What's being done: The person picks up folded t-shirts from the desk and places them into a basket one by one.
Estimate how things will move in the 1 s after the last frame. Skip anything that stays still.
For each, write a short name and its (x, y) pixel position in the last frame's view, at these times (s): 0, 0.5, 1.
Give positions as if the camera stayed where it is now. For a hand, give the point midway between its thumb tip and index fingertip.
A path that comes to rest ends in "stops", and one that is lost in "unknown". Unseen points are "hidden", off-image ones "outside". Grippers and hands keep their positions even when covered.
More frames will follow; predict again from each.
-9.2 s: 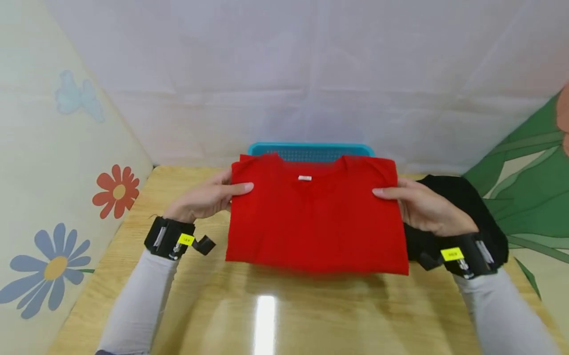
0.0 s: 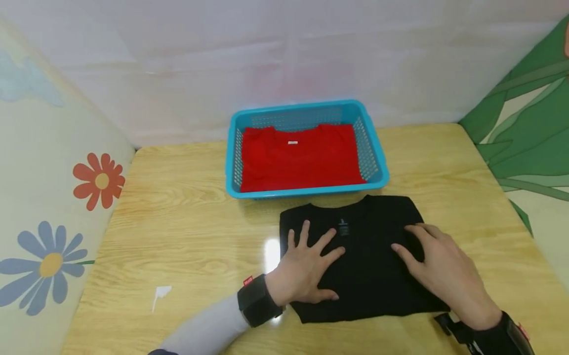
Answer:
black t-shirt: (359, 259) (337, 263) (318, 271)
left hand: (354, 272) (331, 275) (311, 276)
right hand: (410, 238) (393, 255) (377, 265)

